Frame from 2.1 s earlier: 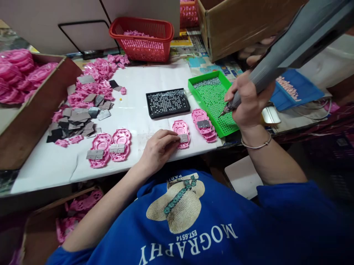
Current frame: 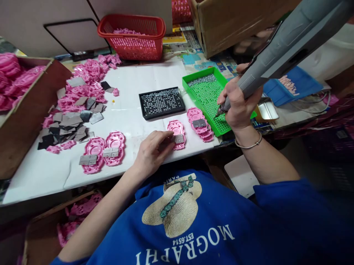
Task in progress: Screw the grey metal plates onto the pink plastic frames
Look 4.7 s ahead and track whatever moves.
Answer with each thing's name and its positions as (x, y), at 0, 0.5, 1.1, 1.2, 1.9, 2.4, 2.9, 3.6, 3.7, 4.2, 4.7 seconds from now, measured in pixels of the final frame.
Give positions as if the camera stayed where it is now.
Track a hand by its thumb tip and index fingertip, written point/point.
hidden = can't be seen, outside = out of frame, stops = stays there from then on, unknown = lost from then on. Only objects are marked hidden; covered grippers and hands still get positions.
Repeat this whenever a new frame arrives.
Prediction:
grey electric screwdriver: (279, 49) (280, 48) (277, 48) (278, 46) (229, 92) (189, 92) (187, 93) (191, 86) (190, 79) (297, 35) (272, 45)
left hand: (173, 144)/(175, 135) (173, 144)/(174, 135) (173, 144)/(174, 135) (173, 144)/(174, 135) (172, 146)/(170, 124) (173, 144)/(171, 124) (173, 145)/(173, 130) (172, 144)/(173, 128) (172, 145)/(172, 127) (173, 145)/(169, 124) (174, 145)/(168, 125)
right hand: (229, 84)/(239, 70) (228, 84)/(239, 70) (226, 85)/(235, 73) (225, 85)/(236, 73) (201, 99)/(206, 80) (160, 123)/(164, 96) (158, 126)/(160, 102) (155, 129)/(161, 114) (156, 125)/(161, 104) (238, 73)/(249, 55) (226, 82)/(231, 73)

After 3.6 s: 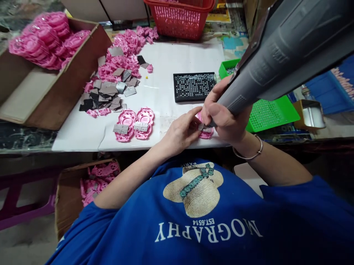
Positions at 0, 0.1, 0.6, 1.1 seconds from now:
grey electric screwdriver: (274, 60) (280, 50) outside outside
right hand: (205, 107)/(213, 92) (210, 102)/(219, 80) (325, 56)/(345, 34) (299, 66)/(299, 60)

